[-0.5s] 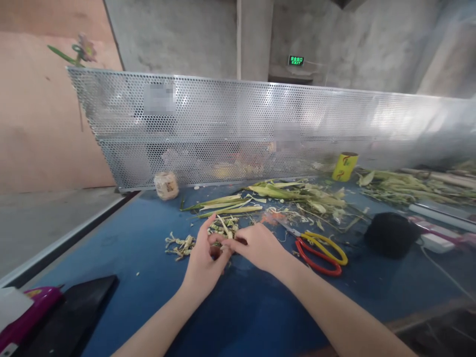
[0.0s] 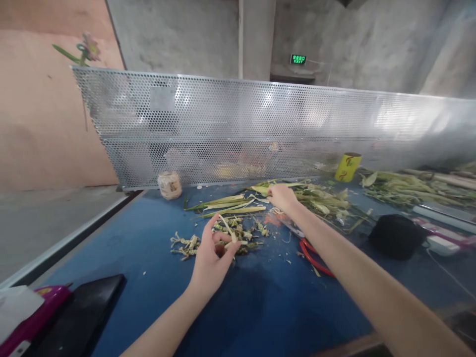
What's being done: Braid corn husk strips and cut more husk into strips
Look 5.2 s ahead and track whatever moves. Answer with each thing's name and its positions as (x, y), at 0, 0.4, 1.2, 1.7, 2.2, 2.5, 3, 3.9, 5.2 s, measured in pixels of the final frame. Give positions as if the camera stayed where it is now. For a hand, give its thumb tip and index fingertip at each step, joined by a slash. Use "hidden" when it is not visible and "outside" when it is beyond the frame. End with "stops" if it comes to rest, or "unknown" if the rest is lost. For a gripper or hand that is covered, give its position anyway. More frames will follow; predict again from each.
braided corn husk piece: (233, 241) (232, 243) (233, 246) (236, 247) (236, 247) (236, 248) (238, 252) (237, 252) (233, 251)
whole green corn husk: (269, 189) (268, 191) (278, 157) (280, 164) (254, 179) (246, 183) stops
bunch of long husk strips: (227, 205) (227, 205) (227, 205) (227, 205) (227, 205) (227, 205) (223, 209) (224, 206) (192, 176)
left hand: (237, 242)/(218, 216) (234, 244)/(216, 218) (233, 250)/(218, 218) (234, 252)/(221, 219) (236, 256)/(226, 220) (236, 257)/(227, 220) (238, 261)/(231, 223) (236, 263)/(230, 222) (233, 265)/(219, 222)
right hand: (267, 200)/(268, 200) (275, 188)/(272, 187) (281, 153)/(284, 152) (285, 160)/(286, 160) (255, 172)/(252, 164) (225, 216)/(218, 204) (235, 217)/(235, 213) (228, 211)/(225, 204) (197, 178)/(196, 177)

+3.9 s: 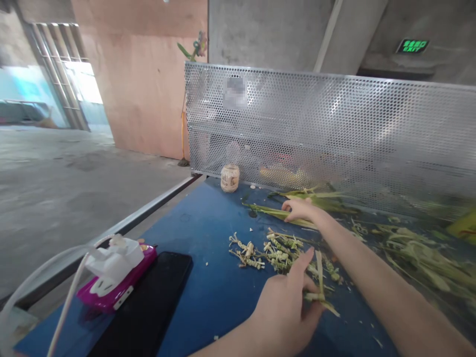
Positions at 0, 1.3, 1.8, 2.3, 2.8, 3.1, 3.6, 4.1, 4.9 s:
braided corn husk piece: (321, 296) (328, 301) (303, 273) (317, 288) (300, 272) (302, 274) (301, 267) (308, 272) (320, 282)
bunch of long husk strips: (281, 214) (266, 176) (216, 205) (216, 207) (211, 206) (207, 206) (212, 206) stops
left hand: (317, 308)/(314, 252) (320, 315)/(313, 254) (297, 281)/(279, 235) (308, 299)/(302, 247) (296, 272)/(273, 239) (303, 271)/(275, 239) (300, 264)/(268, 234) (313, 275)/(288, 237) (327, 293)/(294, 239)
right hand: (286, 222)/(283, 212) (271, 181)/(268, 179) (234, 195)/(229, 186) (268, 204)/(263, 203) (240, 207)/(231, 200) (232, 204)/(224, 201) (240, 205)/(230, 196) (310, 234)/(316, 244) (324, 271)/(314, 264)

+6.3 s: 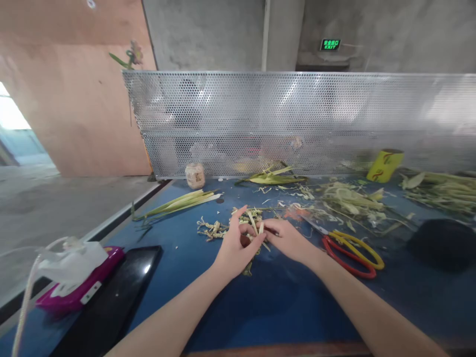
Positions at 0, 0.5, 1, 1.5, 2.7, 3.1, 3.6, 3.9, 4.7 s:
braided corn husk piece: (260, 233) (261, 232) (253, 233) (257, 235) (251, 242) (254, 238) stops
short pale husk strip: hidden hidden hidden hidden (260, 213) (257, 225) (258, 225) (253, 229) (260, 231)
right hand: (262, 231)/(257, 239) (271, 223)/(254, 218) (283, 188)/(283, 187) (281, 181)/(280, 183) (262, 208)/(264, 206) (260, 225)/(251, 223) (263, 222)/(256, 222) (260, 229)/(254, 232) (259, 227)/(261, 234)

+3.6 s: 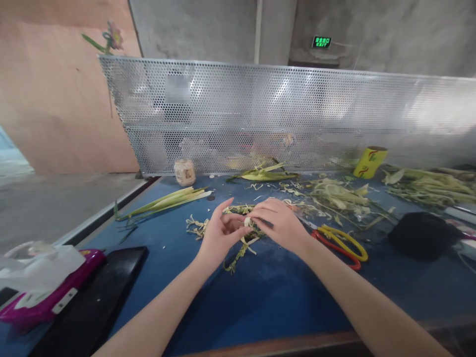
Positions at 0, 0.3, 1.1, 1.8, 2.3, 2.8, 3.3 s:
left hand: (250, 228)/(233, 200) (248, 228)/(236, 202) (252, 233)/(241, 199) (242, 227)/(244, 202) (242, 229)/(256, 209) (244, 226)/(232, 193) (242, 225)/(234, 196)
right hand: (254, 219)/(247, 220) (251, 226)/(244, 230) (249, 225)/(251, 231) (251, 225)/(249, 230) (250, 224)/(247, 227) (252, 225)/(250, 228) (251, 224)/(250, 232)

